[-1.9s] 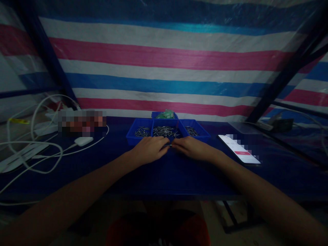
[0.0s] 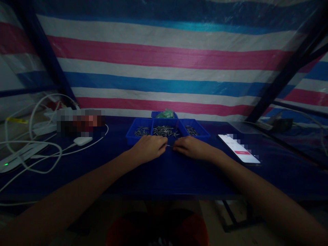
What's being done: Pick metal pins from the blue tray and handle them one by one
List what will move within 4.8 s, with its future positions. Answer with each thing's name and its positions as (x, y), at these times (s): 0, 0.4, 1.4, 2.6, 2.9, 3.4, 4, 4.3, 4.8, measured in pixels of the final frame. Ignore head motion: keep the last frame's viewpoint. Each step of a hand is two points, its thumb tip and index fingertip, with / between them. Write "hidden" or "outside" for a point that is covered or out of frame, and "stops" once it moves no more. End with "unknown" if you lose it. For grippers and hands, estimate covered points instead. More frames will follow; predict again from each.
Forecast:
left hand: (165, 146)/(163, 147) (165, 147)/(162, 148) (171, 146)/(172, 146) (165, 146)/(164, 148) (167, 145)/(166, 145) (165, 150)/(163, 150) (168, 146)/(167, 147) (167, 145)/(166, 145) (166, 151)/(164, 151)
right hand: (175, 150)/(176, 153) (175, 145)/(177, 149) (173, 146)/(174, 151) (176, 148)/(175, 150) (176, 150)/(175, 152) (175, 146)/(171, 148) (176, 149)/(175, 151) (176, 149)/(175, 151) (175, 147)/(171, 147)

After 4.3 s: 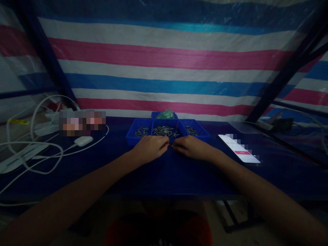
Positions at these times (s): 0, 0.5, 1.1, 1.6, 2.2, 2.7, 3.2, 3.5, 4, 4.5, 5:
left hand: (167, 145)/(167, 145) (166, 151)/(164, 151) (167, 146)/(167, 147) (163, 150)/(162, 149) (164, 148)/(163, 147) (165, 147)/(166, 146) (164, 148)/(163, 149) (164, 151)/(164, 152) (164, 148)/(163, 149) (167, 146)/(167, 147) (162, 151)/(162, 151)

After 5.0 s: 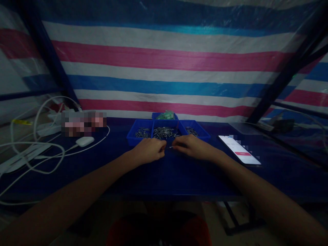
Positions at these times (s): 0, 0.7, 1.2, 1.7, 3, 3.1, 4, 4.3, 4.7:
left hand: (162, 152)/(163, 151) (163, 148)/(163, 149) (167, 146)/(167, 145) (167, 153)/(166, 149) (165, 153)/(162, 152) (165, 153)/(162, 152) (164, 152)/(162, 153) stops
right hand: (176, 148)/(173, 149) (178, 148)/(176, 149) (178, 148)/(175, 149) (195, 127)/(194, 127) (174, 147)/(174, 146) (175, 147)/(174, 146) (173, 151)/(171, 151) (173, 149)/(175, 152) (174, 150)/(175, 151)

